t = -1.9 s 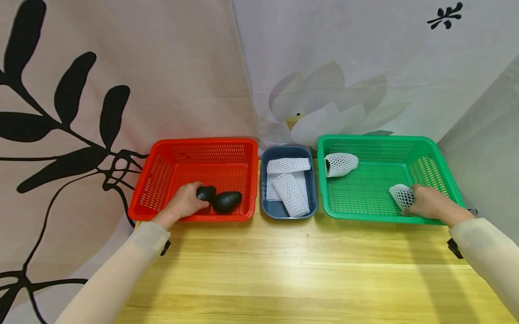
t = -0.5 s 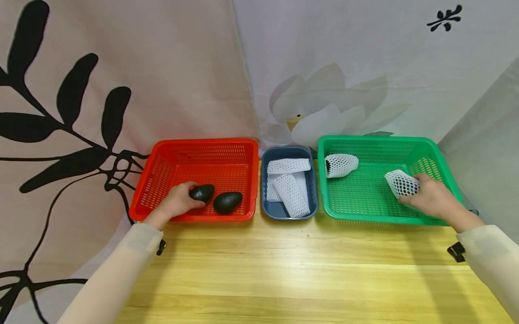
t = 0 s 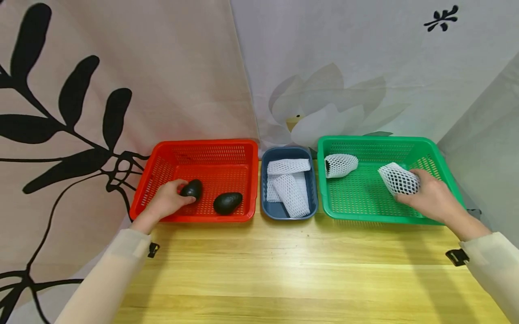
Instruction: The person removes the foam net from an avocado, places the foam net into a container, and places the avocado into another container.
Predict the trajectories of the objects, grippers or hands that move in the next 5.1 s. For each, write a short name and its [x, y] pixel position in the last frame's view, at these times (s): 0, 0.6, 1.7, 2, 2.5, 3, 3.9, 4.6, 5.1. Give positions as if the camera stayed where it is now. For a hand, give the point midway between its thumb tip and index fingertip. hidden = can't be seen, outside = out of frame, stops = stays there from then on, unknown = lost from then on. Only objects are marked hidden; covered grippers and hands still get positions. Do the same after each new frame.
dark avocado: [405, 182] [400, 184] [363, 214] [351, 222] [326, 237] [314, 246] [308, 250] [305, 249] [301, 249]
white foam net: [399, 179] [394, 179] [356, 210] [345, 218] [321, 234] [309, 244] [306, 250] stops
left hand: [187, 189] [190, 187] [219, 202] [229, 208] [250, 224] [271, 239] [283, 246] stops
right hand: [397, 182] [391, 182] [355, 214] [343, 222] [321, 236] [308, 245] [304, 250] stops

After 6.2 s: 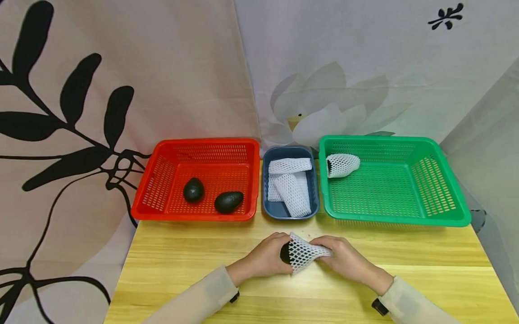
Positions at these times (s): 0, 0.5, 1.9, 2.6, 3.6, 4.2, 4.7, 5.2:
dark avocado: [295, 253] [280, 249] [225, 197] [216, 192] [214, 191] [213, 182] stops
white foam net: [307, 252] [312, 246] [297, 195] [280, 187] [277, 187] [277, 189] [275, 190] [279, 195]
left hand: [290, 254] [278, 251] [224, 198] [216, 193] [214, 192] [211, 184] stops
right hand: [308, 251] [315, 244] [300, 197] [284, 188] [277, 192] [276, 201] [275, 194] [287, 182]

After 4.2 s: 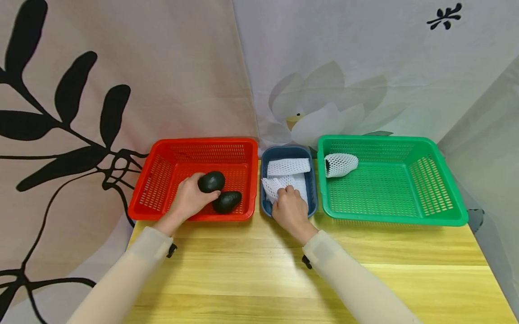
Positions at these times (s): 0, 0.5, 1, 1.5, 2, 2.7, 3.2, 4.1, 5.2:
dark avocado: [339, 165] [339, 165] [339, 165] [339, 165] [338, 165] [335, 167] [339, 167] [346, 170] [331, 213]
white foam net: [341, 165] [341, 165] [341, 165] [341, 165] [334, 164] [332, 167] [336, 167] [342, 170] [325, 213]
left hand: [209, 184] [212, 185] [210, 184] [212, 186] [211, 185] [210, 183] [208, 181] [204, 180] [222, 196]
right hand: [274, 200] [273, 194] [285, 182] [319, 160] [329, 161] [326, 167] [334, 167] [339, 171] [322, 209]

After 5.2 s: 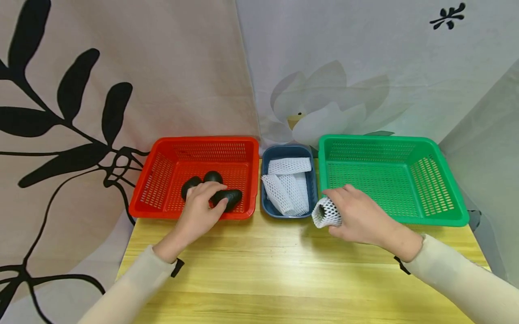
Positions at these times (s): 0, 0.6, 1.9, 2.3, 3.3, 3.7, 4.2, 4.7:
dark avocado: [332, 212] [312, 251] [304, 256] [306, 257] [304, 257] stops
white foam net: [327, 212] [308, 252] [301, 256] [305, 257] [311, 257] stops
left hand: [224, 194] [235, 216] [279, 254] [285, 254] [292, 256] [294, 258] stops
right hand: [323, 209] [303, 246] [295, 256] [303, 257] [310, 258] [311, 259] stops

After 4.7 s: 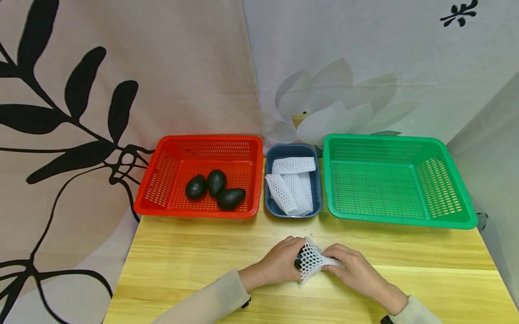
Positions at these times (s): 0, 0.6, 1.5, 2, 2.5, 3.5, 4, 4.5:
dark avocado: [305, 260] [301, 258] [281, 239] [255, 211] [241, 188] [232, 168] [233, 165] [236, 169]
white foam net: [315, 259] [317, 257] [327, 236] [318, 217] [311, 195] [299, 179] [297, 179] [296, 184]
left hand: [301, 260] [301, 257] [281, 239] [256, 210] [242, 186] [231, 166] [231, 165] [234, 168]
right hand: [316, 263] [319, 260] [331, 240] [325, 223] [316, 202] [301, 186] [294, 190] [288, 194]

